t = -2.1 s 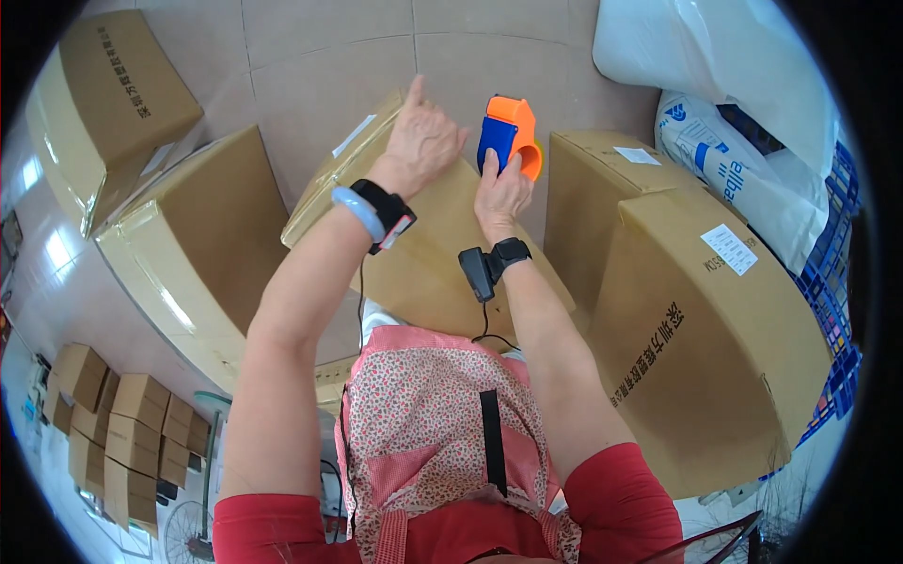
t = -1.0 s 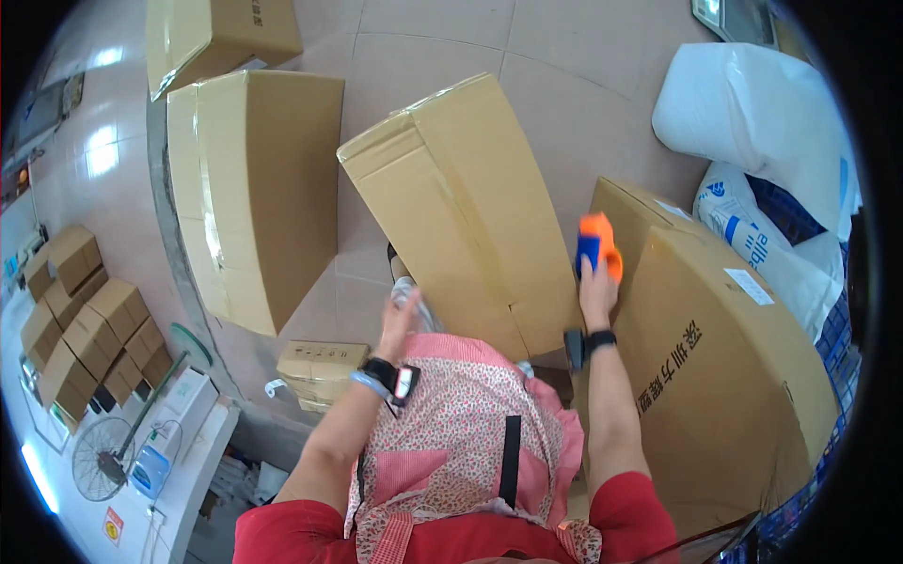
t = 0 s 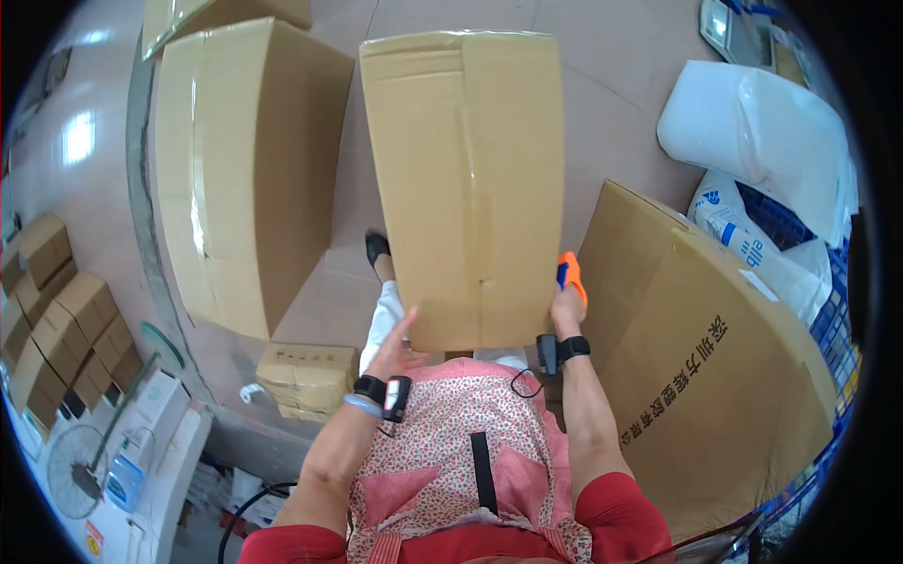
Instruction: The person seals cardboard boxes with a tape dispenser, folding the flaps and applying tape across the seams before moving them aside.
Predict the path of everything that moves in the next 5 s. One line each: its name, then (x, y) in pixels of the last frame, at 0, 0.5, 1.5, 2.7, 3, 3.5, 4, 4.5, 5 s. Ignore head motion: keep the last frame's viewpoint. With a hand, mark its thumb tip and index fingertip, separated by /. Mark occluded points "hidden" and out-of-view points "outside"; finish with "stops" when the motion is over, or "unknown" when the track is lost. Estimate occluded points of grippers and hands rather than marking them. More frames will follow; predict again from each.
orange and blue tape dispenser: (569, 275) (533, 289) (588, 496) (633, 536) (645, 502) (632, 528) (617, 545) (659, 493) (658, 484)
taped brown cardboard box: (466, 190) (425, 156) (405, 89) stops
cardboard box of black packages: (705, 367) (705, 367) (705, 367) (715, 415) (712, 411) (711, 434) (709, 424) (716, 415) (711, 415)
left hand: (412, 311)/(419, 319) (436, 65)/(408, 22) (757, 442)/(768, 414) (784, 459)/(772, 419) (773, 424)/(772, 398) (781, 446)/(779, 441) (782, 421)/(780, 410) (776, 383)/(778, 377) (795, 393)/(797, 373)
right hand: (551, 280)/(562, 290) (529, 295)/(536, 300) (582, 502)/(581, 495) (628, 546)/(620, 542) (643, 507)/(638, 503) (629, 537)/(618, 528) (623, 544)/(606, 543) (663, 487)/(650, 492) (662, 480)/(648, 484)

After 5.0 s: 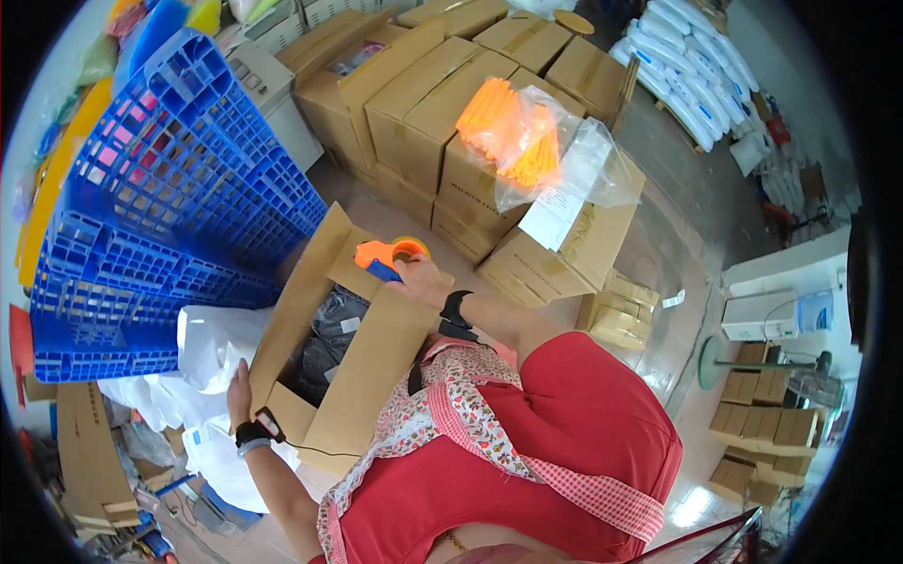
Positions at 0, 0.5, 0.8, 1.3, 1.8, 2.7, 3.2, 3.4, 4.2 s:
orange and blue tape dispenser: (388, 258) (398, 254) (383, 277) (363, 299) (327, 386) (331, 388) (328, 384) stops
cardboard box of black packages: (341, 341) (352, 343) (355, 347) (341, 362) (333, 365) (338, 377) (338, 377) (338, 377) (354, 361)
left hand: (242, 363)/(239, 364) (321, 393)/(294, 388) (325, 397)/(297, 393) (295, 425)/(300, 438) (294, 422)/(293, 438) (311, 412)/(321, 400) (313, 402)/(321, 395) (299, 435)/(304, 430) (316, 436)/(325, 434)
right hand: (390, 285)/(402, 268) (400, 274)/(410, 252) (397, 295)/(402, 276) (374, 307)/(369, 289) (334, 386)/(332, 378) (338, 385)/(333, 377) (333, 382)/(332, 375) (332, 374)/(332, 368) (335, 380)/(338, 370)

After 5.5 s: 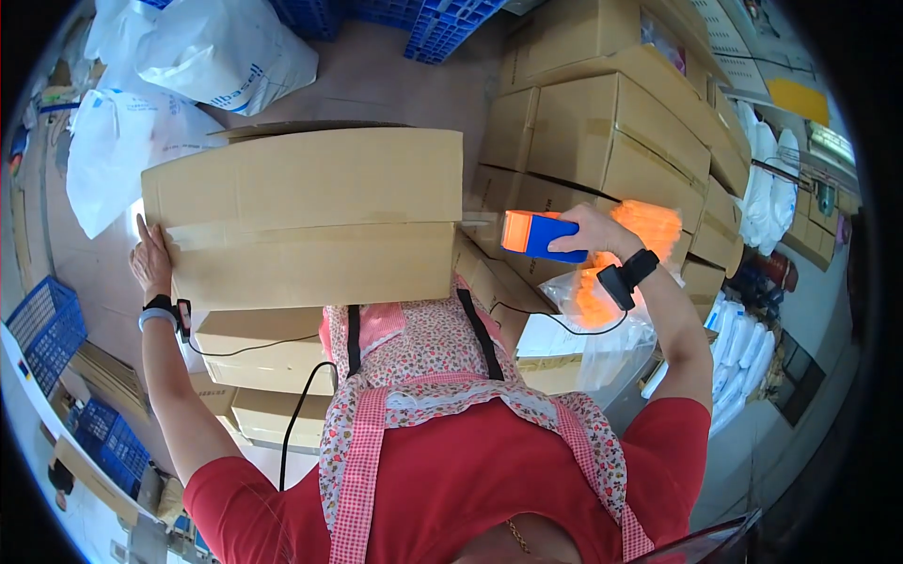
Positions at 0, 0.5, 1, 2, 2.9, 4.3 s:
orange and blue tape dispenser: (542, 235) (520, 224) (507, 221) (497, 234) (469, 331) (436, 371)
cardboard box of black packages: (310, 221) (299, 220) (295, 215) (295, 215) (317, 214) (339, 211)
left hand: (156, 228)/(139, 213) (150, 229)/(132, 214) (467, 256)/(476, 203) (401, 193)/(384, 147) (204, 181)/(205, 162) (440, 101)/(428, 94)
right hand: (553, 248)/(564, 239) (531, 237)/(546, 227) (516, 235)/(520, 222) (495, 236)/(508, 236) (463, 346)/(466, 340) (434, 383)/(434, 374)

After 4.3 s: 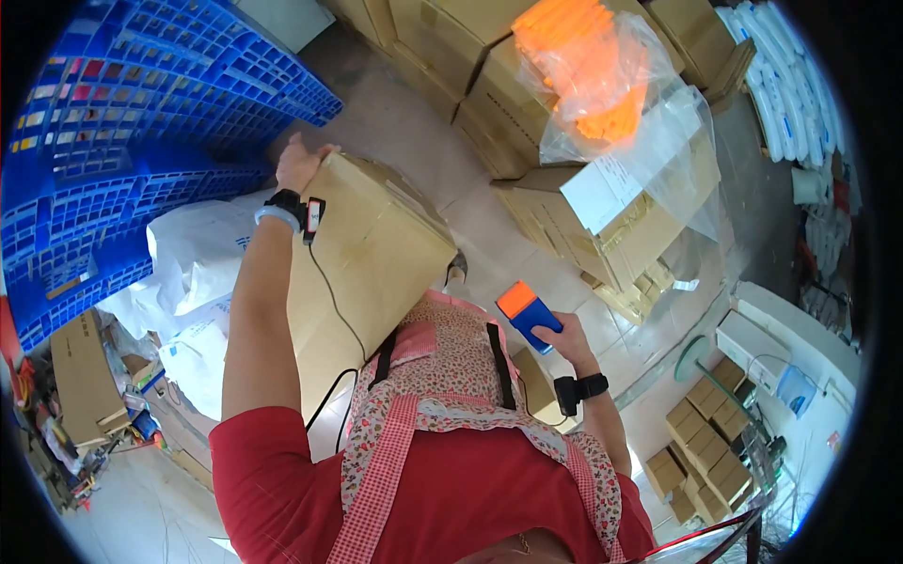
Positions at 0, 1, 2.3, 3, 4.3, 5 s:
orange and blue tape dispenser: (529, 316) (479, 283) (374, 290) (348, 402) (362, 454) (352, 414)
cardboard box of black packages: (360, 268) (352, 278) (345, 281) (334, 285) stops
left hand: (327, 143)/(321, 148) (347, 144)/(343, 150) (345, 183)/(346, 166) (320, 393)/(330, 385) (239, 318)/(243, 315) (230, 323)/(238, 305)
right hand: (533, 328)/(533, 320) (476, 311)/(488, 287) (396, 281)/(400, 251) (366, 427)/(370, 406) (359, 466)/(371, 461) (341, 423)/(364, 420)

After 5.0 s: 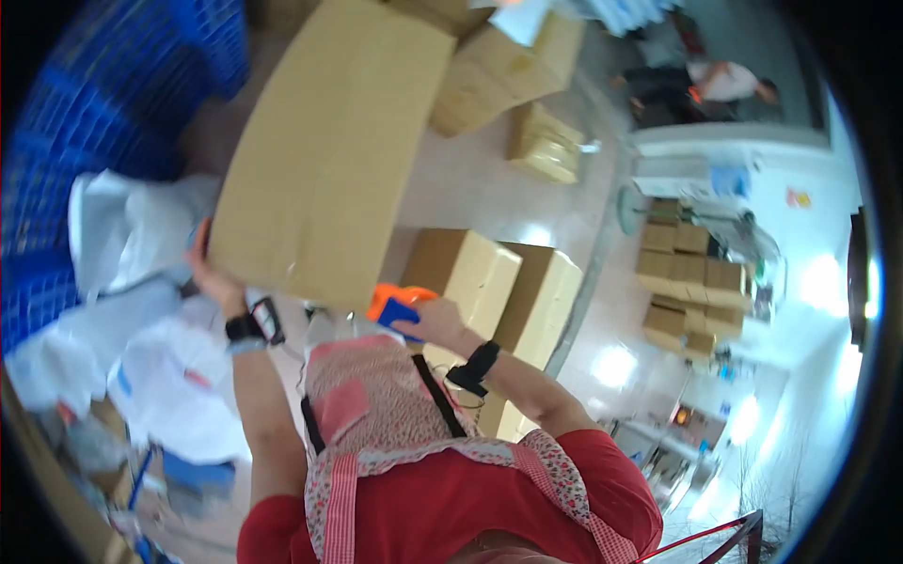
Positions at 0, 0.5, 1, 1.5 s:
orange and blue tape dispenser: (399, 309) (454, 312) (469, 358) (472, 359)
cardboard box of black packages: (327, 155) (350, 152) (293, 156) (318, 135)
left hand: (196, 248)/(202, 224) (246, 312)/(230, 307) (244, 280)/(233, 269) (305, 280)/(346, 254)
right hand: (394, 326)/(416, 314) (444, 324)/(458, 312) (471, 368)/(483, 359) (470, 365)/(482, 360)

